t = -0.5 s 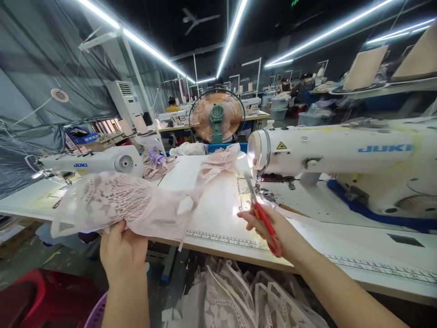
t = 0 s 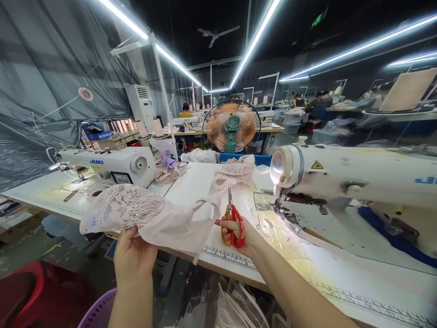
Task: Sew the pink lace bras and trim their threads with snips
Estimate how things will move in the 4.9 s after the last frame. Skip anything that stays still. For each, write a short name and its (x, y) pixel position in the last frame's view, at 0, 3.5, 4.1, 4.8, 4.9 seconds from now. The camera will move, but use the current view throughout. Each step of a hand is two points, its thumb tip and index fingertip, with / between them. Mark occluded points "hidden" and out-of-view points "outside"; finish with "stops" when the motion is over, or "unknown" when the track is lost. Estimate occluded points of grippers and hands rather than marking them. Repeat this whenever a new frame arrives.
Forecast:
red and orange scissors: (232, 221) outside outside outside outside
pink lace bra: (147, 217) outside outside outside outside
left hand: (136, 224)/(129, 206) outside outside outside/(324, 313) outside
right hand: (217, 213)/(215, 214) outside outside outside outside

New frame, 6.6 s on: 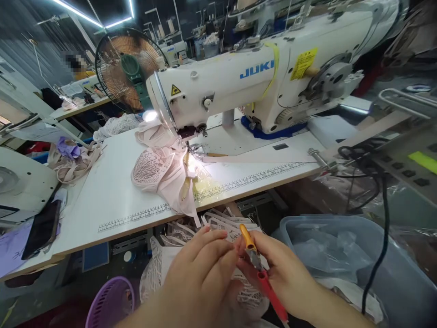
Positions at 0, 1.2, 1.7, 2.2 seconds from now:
pink lace bra: (246, 296) (226, 281) (224, 279) (221, 278)
left hand: (234, 285)/(246, 271) (226, 255)/(215, 260) (219, 248)/(211, 252) (218, 247)/(211, 251)

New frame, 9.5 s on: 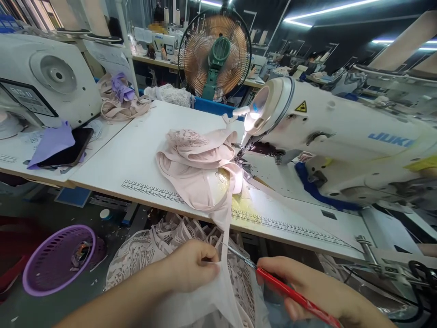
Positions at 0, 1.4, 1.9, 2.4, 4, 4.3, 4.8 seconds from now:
red and orange scissors: (268, 277) (301, 305) (331, 327) outside hidden outside (366, 326)
pink lace bra: (215, 299) (255, 323) (243, 294) (282, 320) outside outside (289, 327)
left hand: (216, 270)/(213, 275) (236, 280)/(248, 285) (234, 261)/(226, 252) (279, 278)/(261, 269) outside (325, 308)/(306, 311) (297, 295)/(288, 301)
right hand: (279, 313)/(279, 290) outside/(266, 303) unknown

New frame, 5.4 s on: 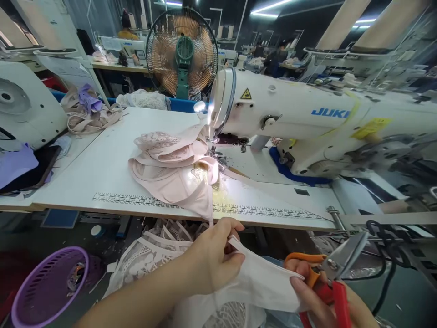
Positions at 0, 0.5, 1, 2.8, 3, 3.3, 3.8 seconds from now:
red and orange scissors: (318, 289) (318, 288) (285, 305) hidden hidden (317, 317) outside
pink lace bra: (249, 287) (240, 288) (244, 314) (240, 318) (241, 318) (245, 318) (253, 315)
left hand: (238, 259)/(242, 234) (236, 261)/(226, 250) (247, 286)/(245, 296) (258, 289)/(246, 294) (258, 288)/(244, 293) (261, 288)/(247, 285) (264, 291)/(255, 292)

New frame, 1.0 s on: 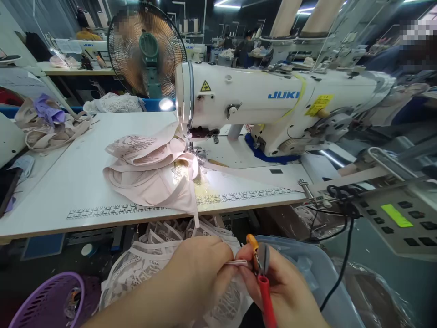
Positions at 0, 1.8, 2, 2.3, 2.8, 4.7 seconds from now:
red and orange scissors: (263, 278) hidden hidden (291, 280) (289, 295) (310, 288)
left hand: (230, 270)/(230, 279) (240, 269)/(231, 277) (240, 269)/(229, 277) (242, 268)/(230, 268) (244, 270)/(237, 273) (248, 267)/(239, 270)

